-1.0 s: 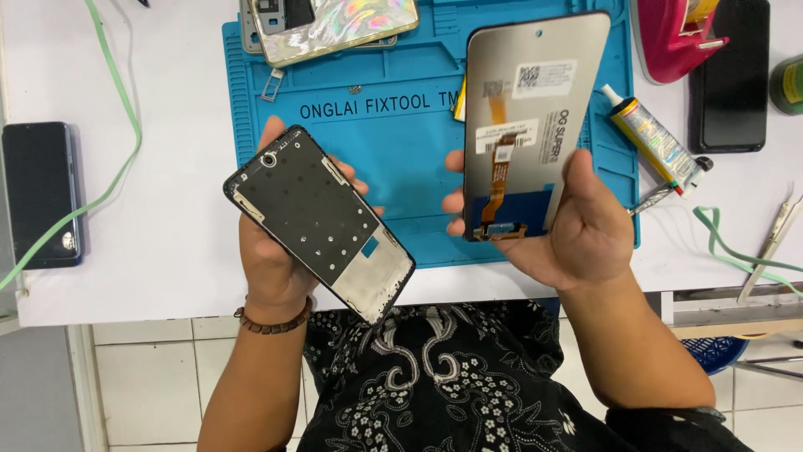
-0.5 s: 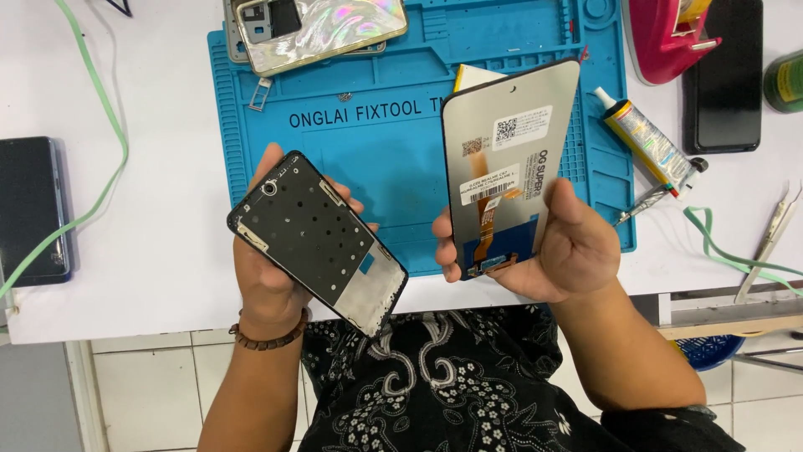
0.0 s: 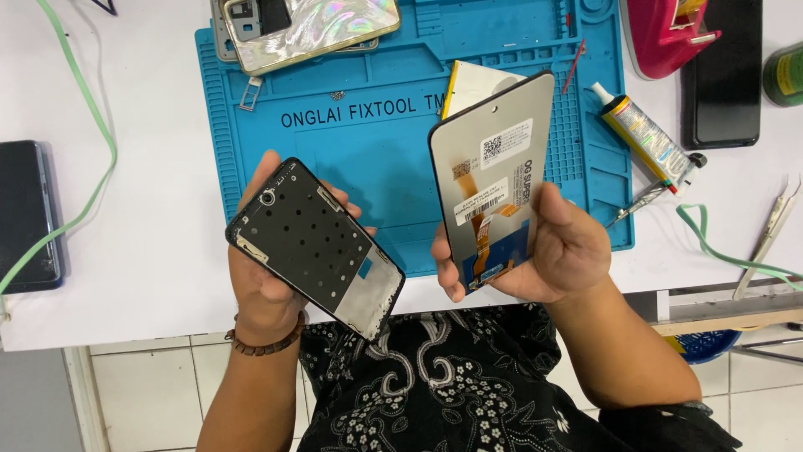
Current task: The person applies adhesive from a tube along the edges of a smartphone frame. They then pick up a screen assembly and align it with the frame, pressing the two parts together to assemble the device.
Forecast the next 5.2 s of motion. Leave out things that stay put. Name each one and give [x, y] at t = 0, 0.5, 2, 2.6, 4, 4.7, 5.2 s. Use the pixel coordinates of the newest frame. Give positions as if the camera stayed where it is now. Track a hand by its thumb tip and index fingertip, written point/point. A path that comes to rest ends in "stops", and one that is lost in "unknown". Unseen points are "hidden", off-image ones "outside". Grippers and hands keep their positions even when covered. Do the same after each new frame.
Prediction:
black smartphone frame: [314, 247] [315, 247] [332, 226] [328, 221] [325, 228] [325, 237] [335, 229]
phone screen assembly: [489, 182] [487, 191] [385, 213] [355, 203] [348, 215] [341, 224] [340, 225]
left hand: [276, 290]/[274, 157] [282, 293]/[275, 163] [330, 272]/[281, 161] [332, 263]/[279, 154] [344, 269]/[283, 159] [344, 275]/[288, 163] [336, 281]/[285, 166]
right hand: [547, 190]/[456, 192] [545, 199]/[449, 190] [406, 275]/[401, 186] [379, 266]/[369, 177] [372, 281]/[361, 189] [366, 287]/[351, 210] [368, 291]/[347, 213]

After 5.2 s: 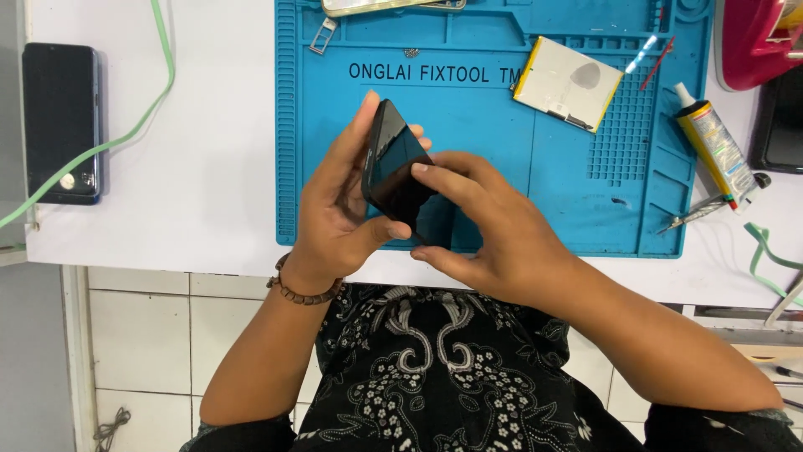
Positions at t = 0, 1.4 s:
black smartphone frame: [404, 182] [436, 198]
phone screen assembly: [410, 178] [436, 205]
left hand: [404, 232]/[371, 105] [349, 208]/[336, 173]
right hand: [418, 254]/[417, 168] [524, 198]/[543, 194]

